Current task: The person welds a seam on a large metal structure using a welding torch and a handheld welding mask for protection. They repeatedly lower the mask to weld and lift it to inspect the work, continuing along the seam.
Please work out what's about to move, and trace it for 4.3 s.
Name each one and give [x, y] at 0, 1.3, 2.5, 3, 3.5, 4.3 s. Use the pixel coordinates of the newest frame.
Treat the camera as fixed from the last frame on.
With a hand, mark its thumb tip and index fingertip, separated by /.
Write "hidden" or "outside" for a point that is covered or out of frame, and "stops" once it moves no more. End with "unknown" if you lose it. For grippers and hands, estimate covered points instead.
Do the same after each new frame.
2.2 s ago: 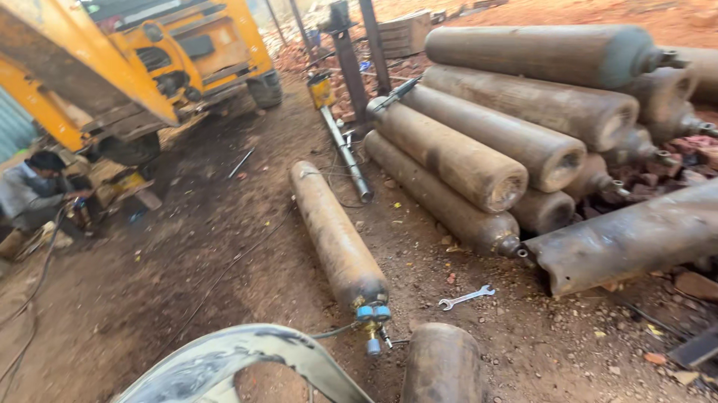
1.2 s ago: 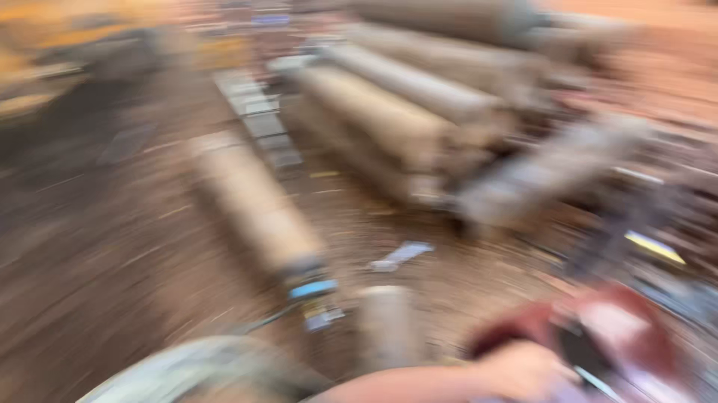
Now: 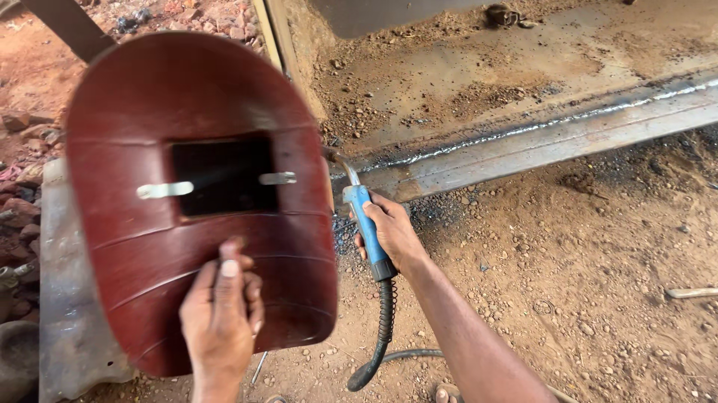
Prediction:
dark red handheld welding mask: [204, 204] [316, 218] [314, 223] stops
blue-handled welding torch with cable: [368, 227] [393, 324] [400, 308] [400, 307] [400, 302] [402, 296]
left hand: [229, 261]/[249, 252] [313, 262]/[324, 271] stops

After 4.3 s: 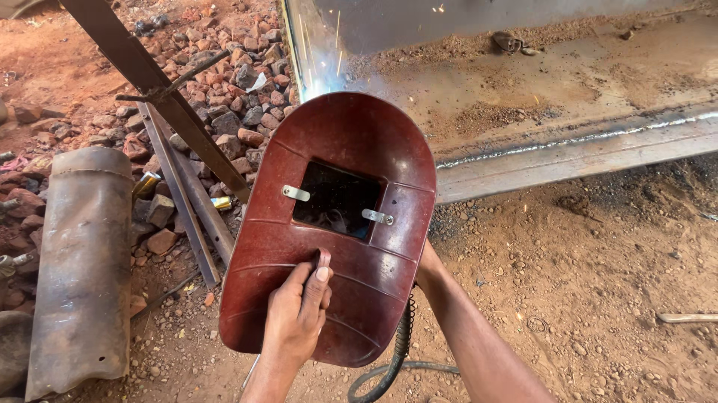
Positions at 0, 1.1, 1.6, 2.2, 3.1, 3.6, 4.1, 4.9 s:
dark red handheld welding mask: [329, 229] [188, 206] [201, 212] [313, 219] [315, 225] [316, 227] [316, 228] [156, 258]
blue-handled welding torch with cable: [407, 307] [401, 237] [390, 243] [407, 283] [408, 284] [409, 285] [409, 286] [404, 233]
left hand: [323, 269]/[336, 277] [214, 250]/[241, 254] [222, 251]/[247, 259] [308, 270]/[319, 279] [311, 272]/[323, 277] [311, 274]/[323, 279] [310, 272]/[324, 279] [200, 306]/[219, 295]
right hand: [378, 203]/[373, 207] [401, 213]/[388, 219] [390, 219]/[378, 213] [380, 220]/[374, 221] [377, 219]/[372, 213] [376, 223]/[373, 218] [379, 219]/[374, 217] [407, 209]/[394, 209]

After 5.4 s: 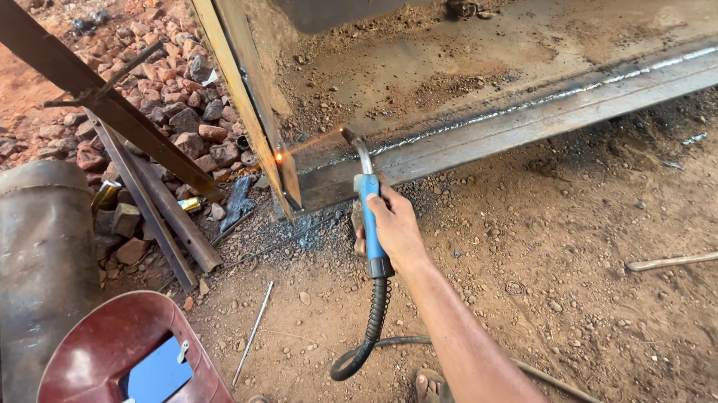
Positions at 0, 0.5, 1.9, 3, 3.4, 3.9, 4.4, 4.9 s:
dark red handheld welding mask: [136, 317] [154, 349] [164, 223] [301, 238] stops
blue-handled welding torch with cable: [372, 222] [381, 247] [381, 256] [390, 278] stops
right hand: [369, 194]/[361, 185] [374, 222]/[363, 219] [370, 227]/[364, 239] [367, 215]/[357, 224] [364, 214]/[355, 228] [355, 222]/[351, 225] stops

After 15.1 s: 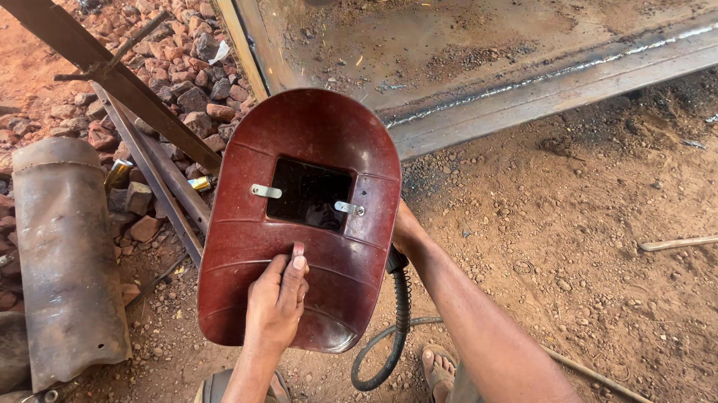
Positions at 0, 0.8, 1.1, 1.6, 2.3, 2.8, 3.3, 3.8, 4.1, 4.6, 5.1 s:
dark red handheld welding mask: [300, 221] [137, 225] [163, 224] [175, 200] [231, 201] [311, 216] stops
blue-handled welding torch with cable: [395, 260] [382, 193] [389, 209] [375, 222] [372, 225] [400, 272] stops
left hand: [300, 258]/[309, 276] [168, 265]/[196, 268] [189, 262]/[216, 266] [206, 245]/[231, 246] [246, 249]/[262, 258] [309, 260]/[317, 266] [311, 259]/[319, 269] [310, 260]/[319, 271] stops
right hand: [370, 189]/[359, 193] [381, 167]/[375, 177] [400, 177]/[378, 193] [374, 189]/[358, 213] [367, 194]/[354, 216] [368, 184]/[357, 199] [369, 181]/[356, 194] [370, 181]/[355, 190] [370, 180]/[354, 188] [369, 181]/[353, 185] [369, 180]/[352, 182]

